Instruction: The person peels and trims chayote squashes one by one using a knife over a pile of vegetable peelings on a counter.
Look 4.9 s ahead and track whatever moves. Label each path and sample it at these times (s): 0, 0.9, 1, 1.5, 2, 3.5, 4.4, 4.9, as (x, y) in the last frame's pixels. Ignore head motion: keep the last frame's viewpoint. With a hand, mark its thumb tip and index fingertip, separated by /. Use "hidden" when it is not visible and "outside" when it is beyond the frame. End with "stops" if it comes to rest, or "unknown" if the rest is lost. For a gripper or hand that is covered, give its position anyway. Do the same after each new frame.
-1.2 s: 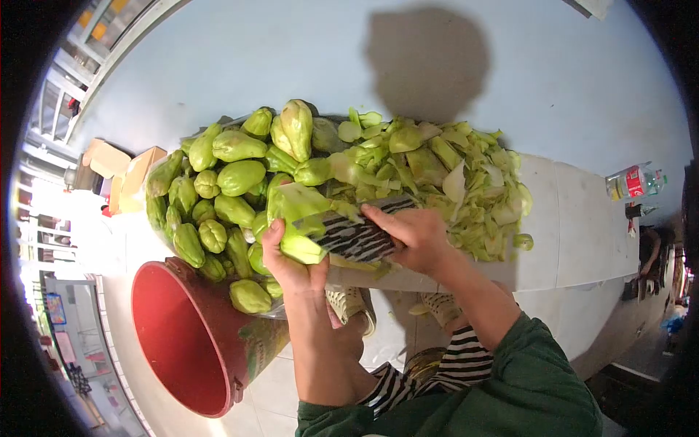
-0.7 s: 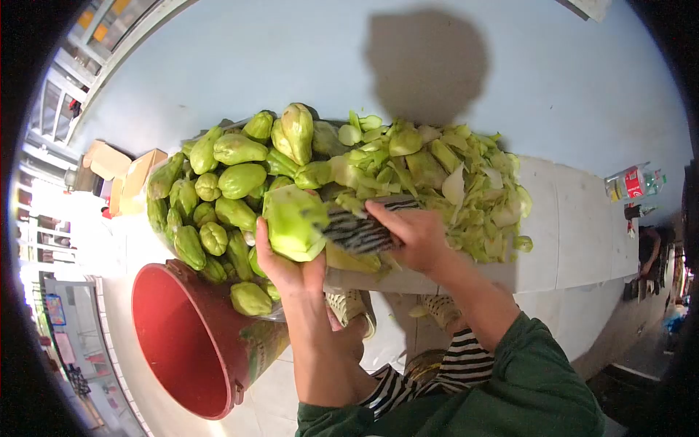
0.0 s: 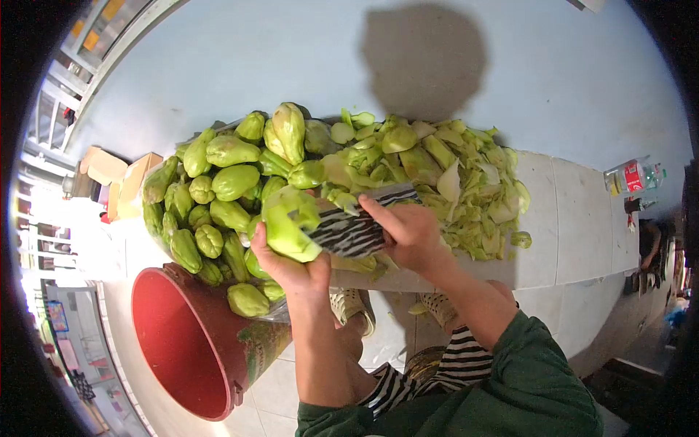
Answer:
partly peeled green chayote: (292, 224) (291, 229) (297, 233) (288, 224) (290, 221) (295, 231) (285, 234) (282, 235)
shiny steel cleaver: (355, 224) (345, 239) (350, 212) (344, 246) (338, 247) (347, 239) (347, 250) (348, 240)
left hand: (255, 225)/(286, 194) (252, 234)/(282, 192) (254, 237)/(283, 201) (243, 226)/(283, 190) (253, 230)/(293, 198) (256, 230)/(287, 199) (242, 237)/(276, 198) (240, 240)/(271, 201)
right hand: (379, 232)/(363, 197) (376, 243)/(359, 210) (381, 231)/(367, 196) (377, 254)/(359, 217) (370, 251)/(351, 217) (379, 248)/(360, 209) (376, 256)/(352, 221) (376, 252)/(359, 212)

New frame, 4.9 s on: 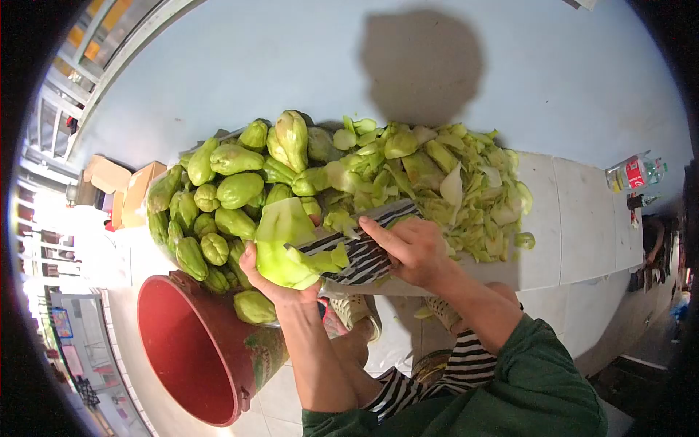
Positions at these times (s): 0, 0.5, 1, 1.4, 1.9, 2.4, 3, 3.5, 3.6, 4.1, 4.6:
partly peeled green chayote: (287, 243) (293, 241) (290, 239) (295, 234) (305, 229) (295, 238) (301, 239) (306, 241) (304, 237) (295, 228) (306, 230)
shiny steel cleaver: (353, 246) (344, 251) (368, 217) (352, 222) (337, 261) (346, 236) (345, 240) (355, 215) (356, 211) (339, 251) (332, 265)
left hand: (246, 248)/(277, 209) (250, 244)/(276, 211) (246, 242)/(287, 201) (254, 236)/(287, 205) (269, 237)/(308, 214) (259, 240)/(286, 211) (262, 241)/(290, 210) (264, 242)/(295, 207) (262, 238)/(295, 203) (258, 232)/(291, 206) (267, 235)/(309, 210)
right hand: (380, 257)/(363, 219) (379, 256)/(358, 222) (389, 236)/(380, 199) (379, 238)/(375, 207) (365, 272)/(350, 234) (379, 250)/(360, 219) (381, 249)/(364, 217) (388, 227)/(373, 201) (387, 228)/(373, 201) (371, 259)/(359, 223) (365, 270)/(346, 241)

